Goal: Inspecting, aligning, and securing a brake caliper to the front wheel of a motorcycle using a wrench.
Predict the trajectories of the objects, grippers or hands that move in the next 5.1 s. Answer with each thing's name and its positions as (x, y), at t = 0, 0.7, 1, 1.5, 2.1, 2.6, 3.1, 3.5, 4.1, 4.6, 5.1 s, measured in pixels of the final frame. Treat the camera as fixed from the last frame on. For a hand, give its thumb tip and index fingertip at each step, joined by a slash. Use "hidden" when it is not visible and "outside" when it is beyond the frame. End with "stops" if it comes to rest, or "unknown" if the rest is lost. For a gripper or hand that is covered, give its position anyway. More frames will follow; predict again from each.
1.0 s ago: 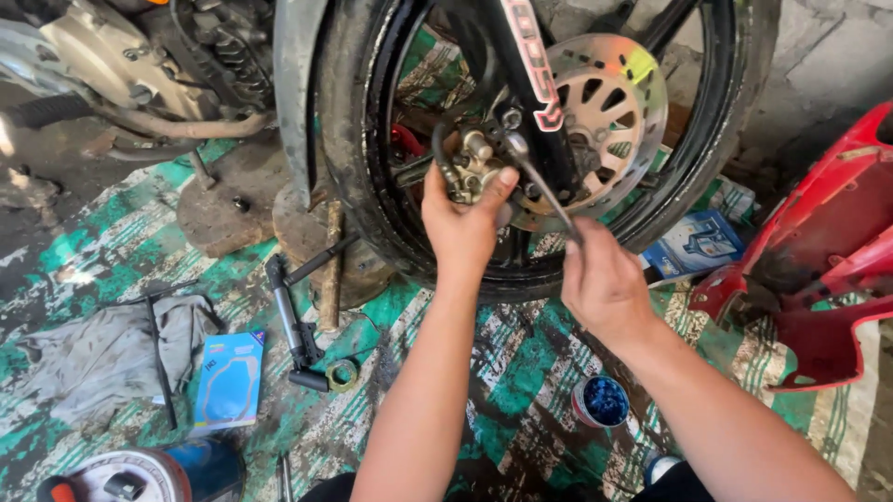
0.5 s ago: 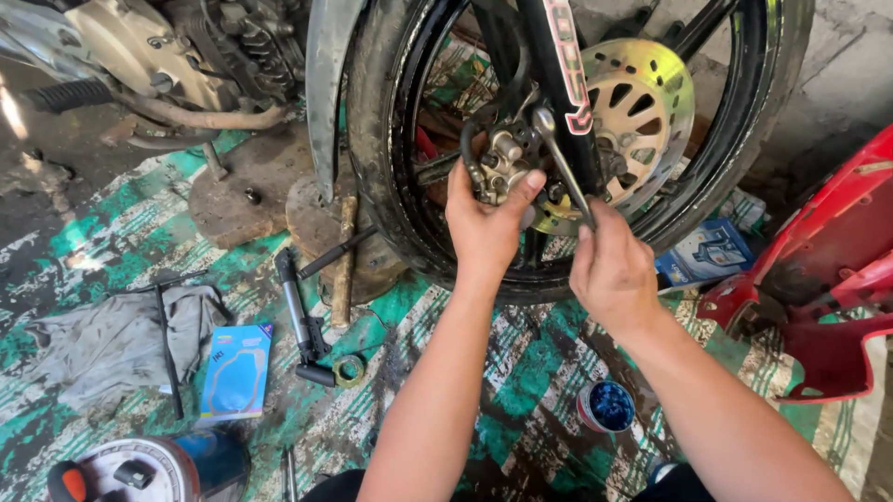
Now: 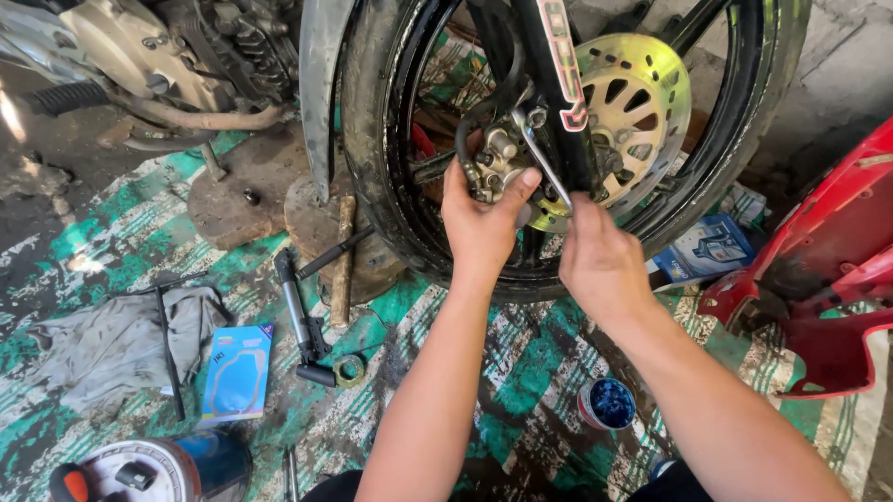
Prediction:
silver combination wrench: (544, 163) (677, 155) (620, 183) (548, 168) (565, 156) (567, 157) (686, 141) (656, 154) (664, 151) (663, 153) (681, 150)
metal brake caliper: (500, 163) (497, 161) (498, 160) (497, 163) (499, 165) (498, 163) (498, 164) (504, 161) (502, 162) (488, 191) (485, 167)
left hand: (539, 175)/(480, 139) (530, 176)/(478, 141) (535, 170)/(477, 140) (543, 179)/(482, 143) (541, 180)/(481, 143) (536, 176)/(480, 141) (529, 179)/(480, 142) (536, 178)/(486, 139) (536, 176)/(485, 142) (518, 197)/(472, 170) (515, 175)/(480, 149)
right hand: (582, 219)/(571, 197) (678, 225)/(676, 198) (630, 234)/(624, 213) (574, 220)/(570, 195) (587, 222)/(589, 195) (587, 219)/(587, 196) (675, 219)/(692, 199) (654, 221)/(668, 203) (658, 212)/(648, 198) (661, 213)/(650, 199) (676, 212)/(665, 197)

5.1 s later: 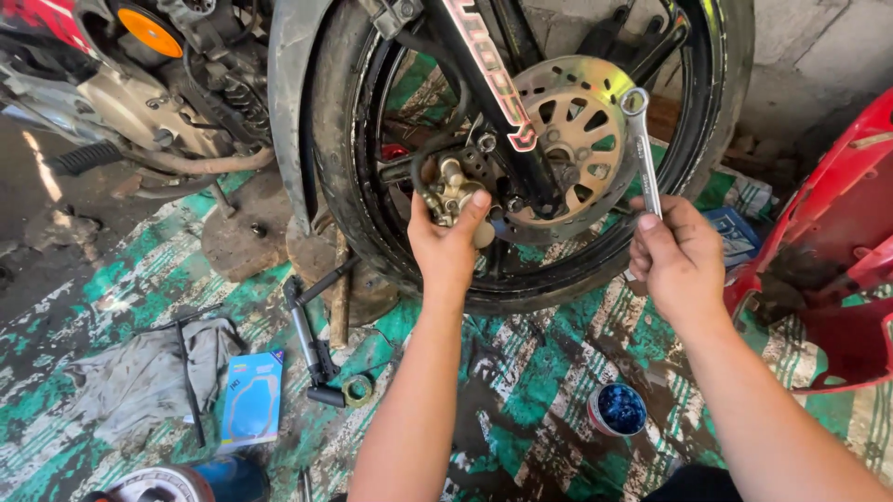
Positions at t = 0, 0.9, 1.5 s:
silver combination wrench: (645, 158) (663, 165) (565, 195)
left hand: (481, 198)/(449, 175) (504, 177)/(444, 155) (510, 201)/(455, 165)
right hand: (646, 219)/(635, 205) (671, 224)/(657, 210) (582, 249)/(588, 218)

